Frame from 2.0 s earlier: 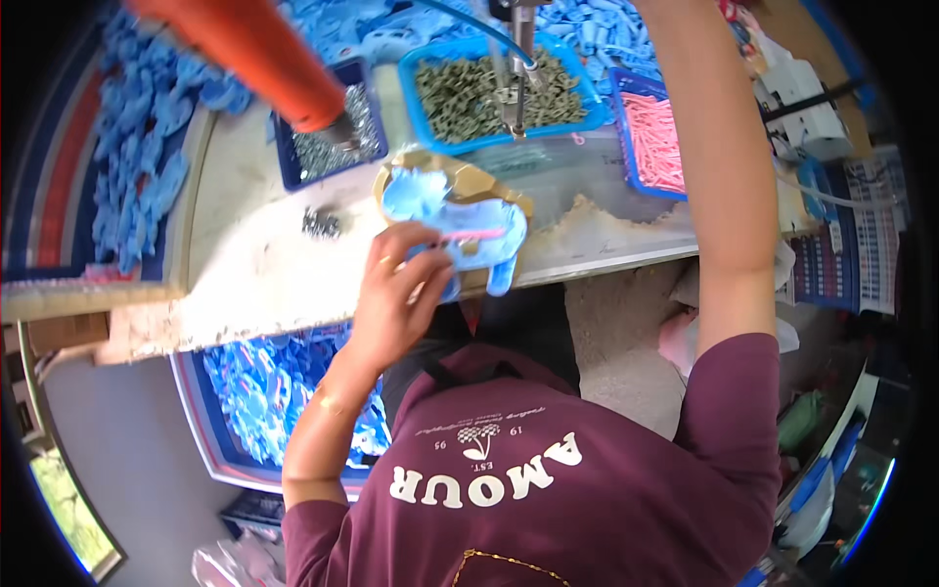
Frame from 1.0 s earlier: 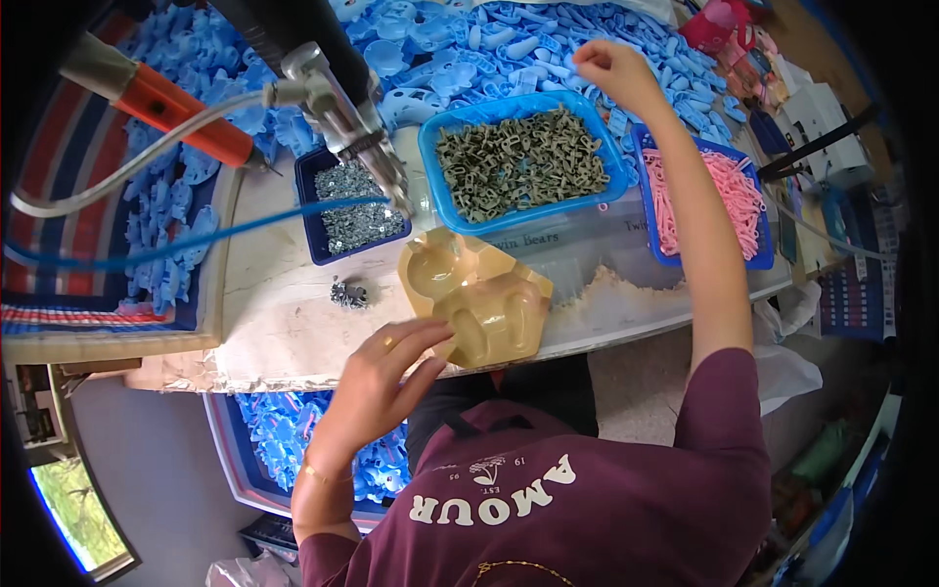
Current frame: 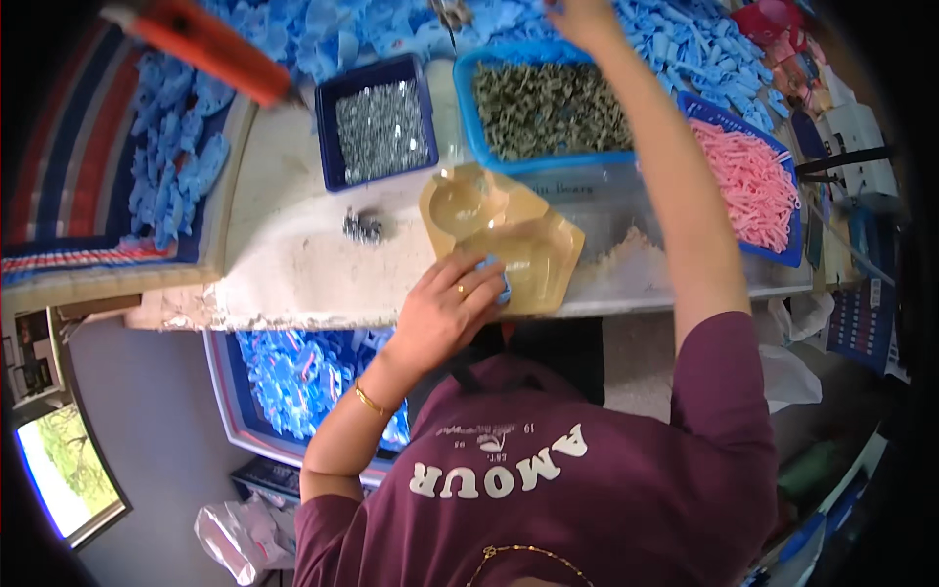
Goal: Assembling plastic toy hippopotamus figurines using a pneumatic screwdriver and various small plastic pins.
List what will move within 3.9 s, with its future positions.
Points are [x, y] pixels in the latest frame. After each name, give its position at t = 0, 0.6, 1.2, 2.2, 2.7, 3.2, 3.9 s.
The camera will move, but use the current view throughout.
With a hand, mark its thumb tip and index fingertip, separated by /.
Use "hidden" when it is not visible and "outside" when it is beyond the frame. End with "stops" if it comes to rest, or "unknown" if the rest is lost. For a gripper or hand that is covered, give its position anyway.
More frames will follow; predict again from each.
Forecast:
blue hippo body shell: hidden hidden hidden [247, 173] [435, 301] [490, 231] [511, 229]
blue hippo leg piece: hidden [536, 254] [542, 268] [532, 266] [538, 284] stops
left hand: [490, 302]/[495, 282] [499, 300]/[497, 278] [315, 147]/[315, 137] [207, 209]/[233, 199] [368, 265]/[410, 289] [453, 277]/[439, 243] [537, 280]/[523, 213]
right hand: [555, 9]/outside [554, 302]/[541, 281] [557, 271]/[553, 255] [531, 273]/[525, 265] [491, 334]/[465, 333] [525, 282]/[506, 262] [558, 267]/[549, 216]

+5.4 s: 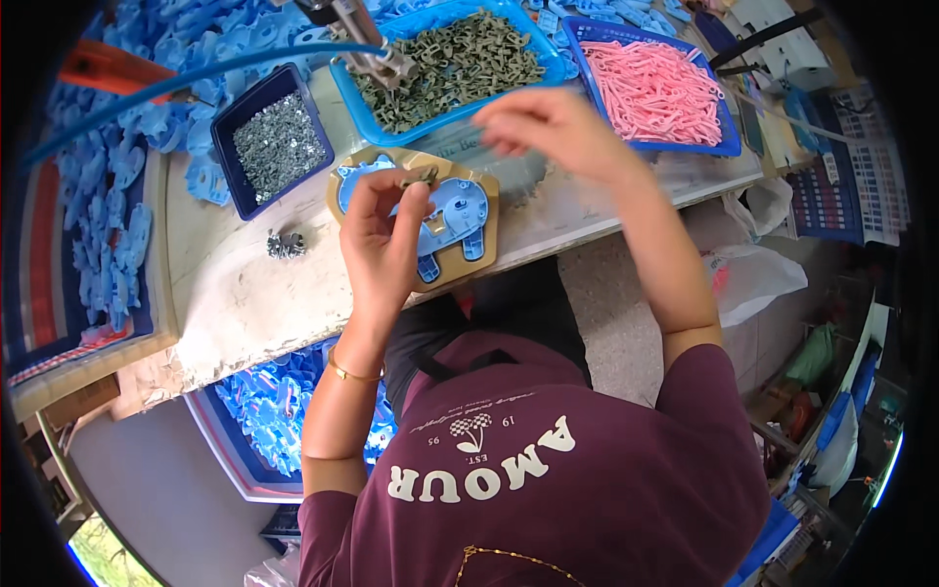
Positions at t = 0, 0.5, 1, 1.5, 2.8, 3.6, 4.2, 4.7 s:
orange electric screwdriver: [114, 70] [114, 70] [114, 70] [114, 70] [114, 70] [114, 70] [114, 70] [163, 87]
blue hippo body shell: [437, 205] [437, 205] [437, 205] [437, 205] [437, 205] [416, 202] [409, 202] [369, 236]
olive plastic pin: [420, 178] [432, 200] [444, 201] [437, 205] [416, 219] hidden hidden [398, 236]
pink plastic link rod: hidden hidden [556, 88] [464, 188] [416, 226] [431, 218] stops
left hand: [421, 188]/[415, 176] [425, 208]/[425, 198] [425, 192]/[435, 199] [415, 195]/[426, 201] [350, 210]/[355, 206] [427, 259]/[418, 237] [425, 258]/[416, 232] [308, 200]/[305, 198]
right hand: [490, 122]/[471, 123] [623, 91]/[627, 88] [545, 97]/[529, 88] [456, 195]/[468, 185] [429, 224]/[430, 214] [463, 207]/[466, 202] [459, 206]/[457, 193] [123, 61]/[144, 4]

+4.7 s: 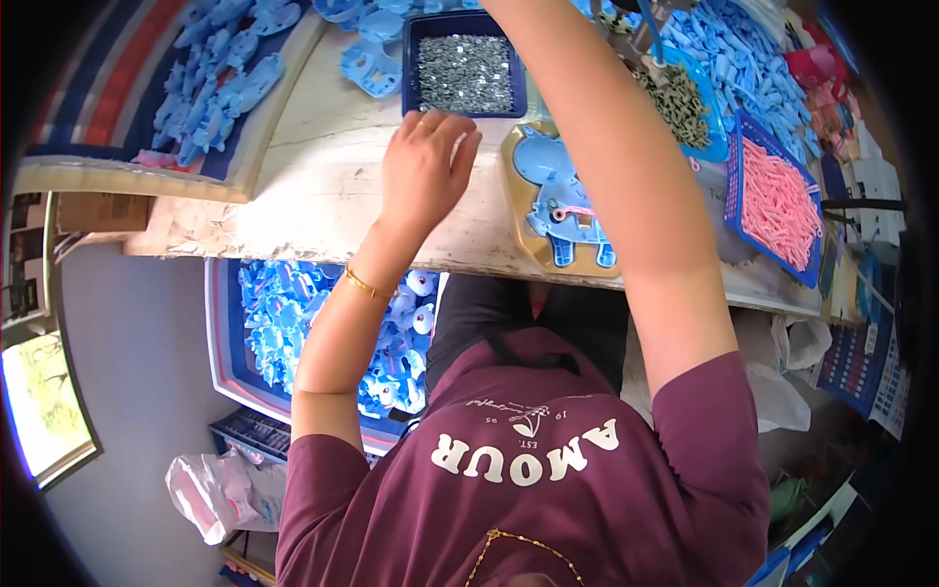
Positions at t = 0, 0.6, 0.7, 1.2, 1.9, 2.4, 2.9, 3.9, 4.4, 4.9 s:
orange electric screwdriver: outside [515, 27] [534, 28] [575, 38] [630, 88] [631, 109] [675, 120] [674, 121] [491, 26] [491, 26]
black pneumatic screwdriver: [624, 32] [624, 32] [624, 32] [624, 32] [624, 32] [624, 32] [624, 32] [624, 32] [624, 32] [681, 61]
blue hippo body shell: [560, 194] [560, 194] [560, 194] [560, 194] [560, 194] [560, 194] [585, 200] [585, 197] [582, 201] [575, 200]
left hand: [476, 137]/[474, 134] [477, 103]/[458, 92] [473, 97]/[458, 89] [481, 95]/[469, 91] [575, 195]/[564, 178] [592, 220]/[582, 192] [591, 248]/[594, 223] [585, 239]/[592, 219] [557, 256]/[569, 232] [556, 252]/[572, 222]
right hand: outside [452, 14]/outside [475, 22]/outside [518, 37]/outside [568, 95]/[566, 41] [583, 138]/[585, 68] [629, 137]/[638, 91] [626, 146]/[638, 106] unknown

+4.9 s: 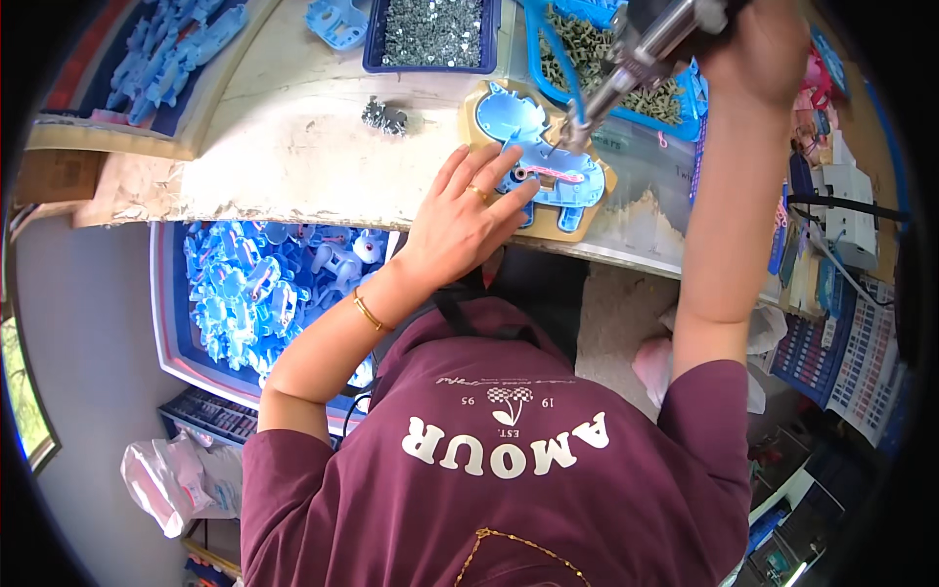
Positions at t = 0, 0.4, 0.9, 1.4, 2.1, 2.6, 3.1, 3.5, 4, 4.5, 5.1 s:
black pneumatic screwdriver: [668, 29] [621, 84] [597, 9] outside stops
blue hippo body shell: [336, 22] [336, 22] [336, 22] [336, 22] [336, 22] [336, 22] [336, 22] [336, 22] [336, 22] [336, 22] [299, 104]
blue hippo leg piece: hidden hidden hidden hidden [695, 60] [631, 170] [535, 161] [567, 197] [574, 192] [571, 218] [571, 218]
blue hippo leg piece: hidden hidden hidden hidden hidden hidden hidden hidden [627, 182] [520, 197] [525, 210]
left hand: [513, 216]/[532, 185] [517, 214]/[529, 187] [510, 206]/[518, 191] [253, 286]/[244, 235] [533, 241]/[555, 219] [593, 214]/[644, 204] [503, 208]/[522, 187] [529, 236]/[553, 214] [552, 256]/[571, 228] [357, 99]/[358, 80] [372, 127]/[364, 118]

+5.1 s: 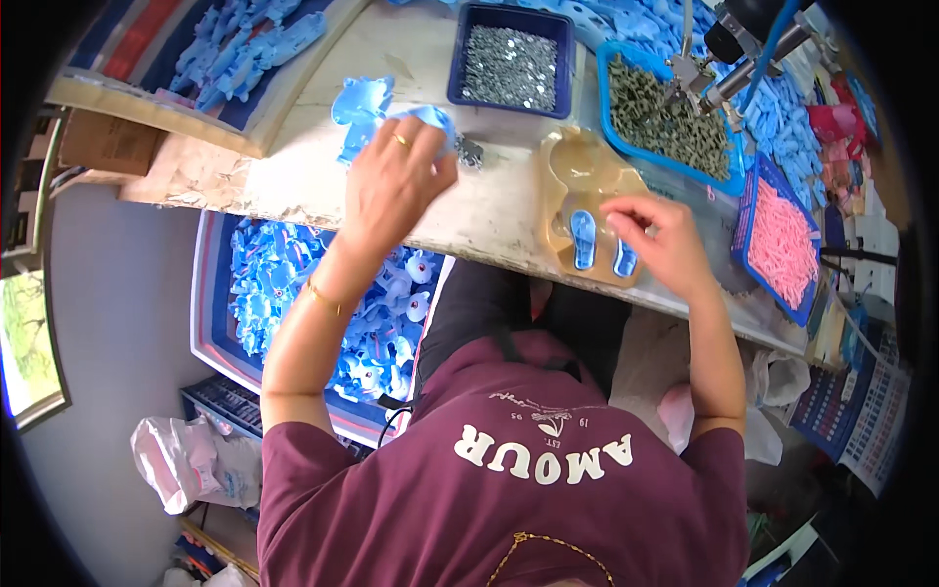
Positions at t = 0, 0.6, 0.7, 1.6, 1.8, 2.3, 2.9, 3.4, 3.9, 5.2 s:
blue hippo body shell: [381, 125] [587, 192] [590, 192] [595, 204] [595, 207] [589, 201] stops
olive plastic pin: hidden hidden hidden hidden hidden hidden [654, 152] [629, 213] [618, 215] [606, 219]
left hand: [447, 156]/[442, 147] [633, 260]/[637, 242] [631, 267]/[635, 238] [591, 244]/[596, 188] [589, 244]/[595, 189] [585, 244]/[592, 187] [626, 162]/[621, 144] [631, 217]/[630, 208] [618, 198]/[613, 196] [609, 192]/[603, 201]
right hand: [612, 223]/[605, 211] [679, 213]/[673, 202] [668, 223]/[665, 204] [628, 252]/[634, 203] [631, 251]/[633, 205] [650, 122]/[650, 116] [664, 153]/[654, 146] [732, 203]/[735, 198] [757, 185]/[752, 186] [648, 224]/[651, 218]

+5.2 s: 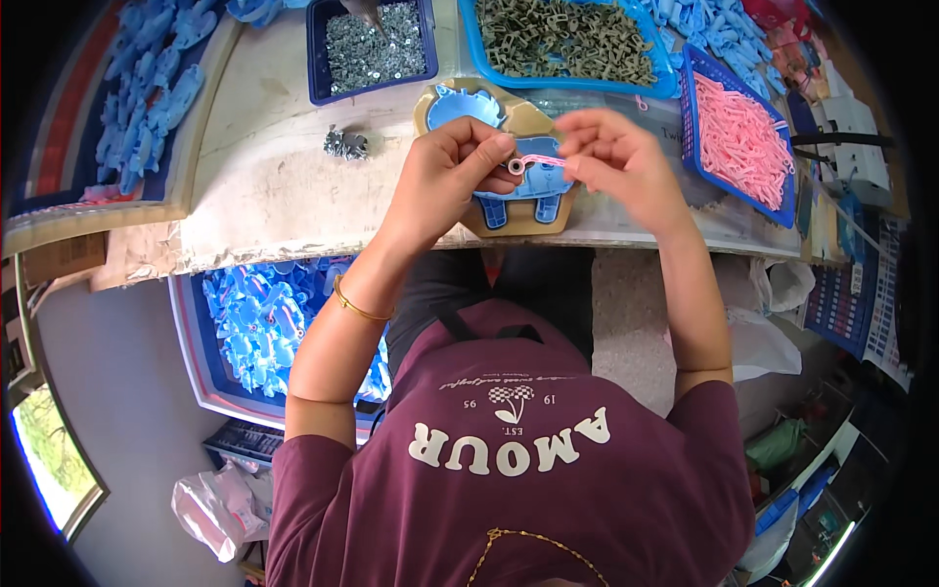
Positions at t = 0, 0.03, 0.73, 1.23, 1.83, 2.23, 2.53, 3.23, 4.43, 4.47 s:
orange electric screwdriver: [361, 7] [361, 7] [361, 7] [361, 7] [361, 7] [361, 7] [361, 7] [361, 7] outside outside
olive plastic pin: [514, 166] [513, 167] [503, 172] [482, 169] [487, 169] hidden hidden hidden hidden hidden
pink plastic link rod: [543, 160] [543, 162] [519, 172] [491, 175] [501, 171] [507, 169] [512, 167] [512, 167] hidden hidden
left hand: [504, 135]/[507, 147] [505, 137]/[508, 149] [491, 138]/[496, 142] [462, 171]/[462, 152] [484, 205]/[483, 168] [495, 215]/[486, 178] [495, 217]/[487, 178] [499, 216]/[491, 176] [413, 59]/[398, 49] [411, 62]/[397, 52]
right hand: [563, 157]/[567, 149] [559, 161]/[553, 148] [519, 185]/[524, 167] [500, 180]/[506, 168] [505, 173]/[507, 163] [504, 173]/[504, 162] [539, 173]/[543, 164] [535, 171]/[541, 157] outside outside

